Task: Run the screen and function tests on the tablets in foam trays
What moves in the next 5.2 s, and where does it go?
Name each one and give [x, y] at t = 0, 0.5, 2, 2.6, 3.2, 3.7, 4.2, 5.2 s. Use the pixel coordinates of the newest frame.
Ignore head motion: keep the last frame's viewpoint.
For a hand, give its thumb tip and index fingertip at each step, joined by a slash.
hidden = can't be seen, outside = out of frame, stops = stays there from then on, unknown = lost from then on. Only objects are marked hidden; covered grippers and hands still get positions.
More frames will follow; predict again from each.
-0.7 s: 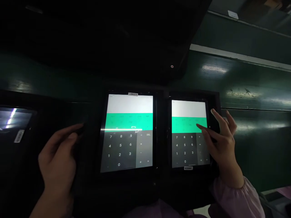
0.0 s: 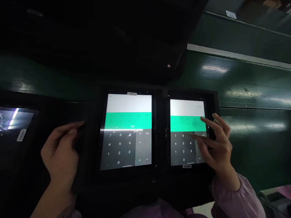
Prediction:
black foam tray with two tablets: [160, 133] [160, 133] [163, 131] [166, 131] [165, 132] [165, 132] [163, 134] [163, 134]
left hand: [78, 130]/[79, 127] [78, 130]/[79, 127] [89, 135]/[98, 120] [109, 134]/[99, 113] [100, 133]/[99, 114] [99, 136]/[100, 114] [100, 120]/[96, 106] [99, 109]/[96, 98]
right hand: [198, 135]/[189, 136] [196, 135]/[187, 133] [146, 127]/[141, 123] [129, 142]/[122, 137] [148, 129]/[142, 124] [147, 129]/[141, 122] [189, 122]/[183, 114] [225, 134]/[218, 131]

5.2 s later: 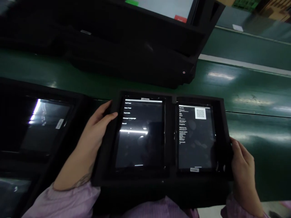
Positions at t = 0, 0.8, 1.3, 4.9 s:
black foam tray with two tablets: [170, 138] [175, 136] [174, 137] [165, 131]
left hand: [117, 111]/[114, 101] [119, 121]/[113, 108] [125, 125]/[114, 106] [71, 13]/[86, 37]
right hand: [233, 141]/[225, 138] [184, 153]/[177, 148] [214, 142]/[207, 137] [190, 67]/[193, 65]

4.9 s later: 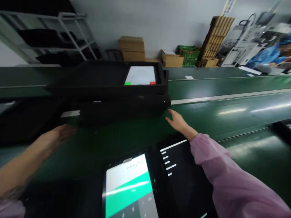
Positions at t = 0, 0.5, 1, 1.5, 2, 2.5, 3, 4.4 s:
black foam tray with two tablets: [157, 185] [164, 195] [164, 194] [167, 191] stops
left hand: [67, 116]/[76, 122] outside/[90, 202] [97, 213]/[96, 194] outside/[93, 200] outside/[91, 203] stops
right hand: [164, 114]/[166, 110] [201, 151]/[201, 142] [197, 177]/[190, 167] [152, 203]/[147, 202] [155, 199]/[147, 199] [154, 201]/[145, 201] [154, 201]/[145, 201] [152, 205]/[146, 203]

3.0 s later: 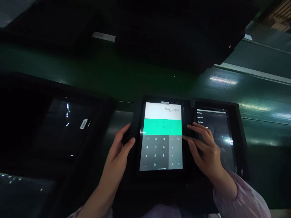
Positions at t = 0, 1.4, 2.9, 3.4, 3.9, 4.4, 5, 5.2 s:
black foam tray with two tablets: [190, 140] [191, 140] [189, 140] [188, 138] [186, 140] [183, 141] [187, 140] [186, 139]
left hand: [132, 136]/[129, 125] [133, 135]/[131, 124] [134, 134]/[130, 123] [142, 117]/[135, 107] unknown

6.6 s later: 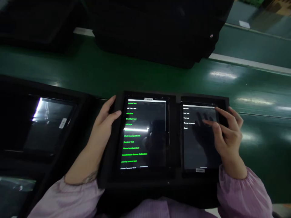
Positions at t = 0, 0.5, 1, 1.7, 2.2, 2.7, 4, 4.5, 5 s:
black foam tray with two tablets: [176, 139] [175, 139] [175, 139] [174, 129] [219, 133] outside stops
black foam tray with two tablets: [25, 165] [25, 165] [25, 165] [25, 165] outside [160, 146] [179, 115] [192, 119] [178, 140]
left hand: [121, 110]/[116, 96] [122, 116]/[116, 101] [128, 117]/[118, 101] [90, 126]/[88, 121] [73, 147]/[74, 141] [192, 181]/[190, 178] unknown
right hand: [212, 123]/[202, 120] [203, 127]/[194, 129] [217, 122]/[208, 118] [225, 124]/[227, 111] unknown

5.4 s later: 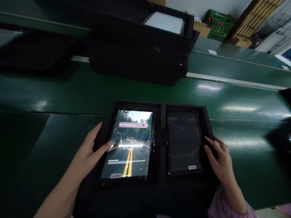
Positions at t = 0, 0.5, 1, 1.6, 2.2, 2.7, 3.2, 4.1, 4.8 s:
left hand: [110, 137]/[103, 123] [110, 134]/[102, 123] [112, 134]/[102, 124] [111, 134]/[102, 123] [116, 127]/[108, 118] [101, 143]/[102, 132] [105, 148]/[100, 135] [124, 153]/[96, 131] [112, 167]/[93, 143]
right hand: [205, 145]/[204, 137] [199, 133]/[200, 126] [194, 124]/[196, 119] [194, 124]/[196, 119] [195, 140]/[189, 138] [201, 143]/[197, 133] [194, 148]/[187, 143] [205, 164]/[198, 160] [194, 172]/[186, 175]

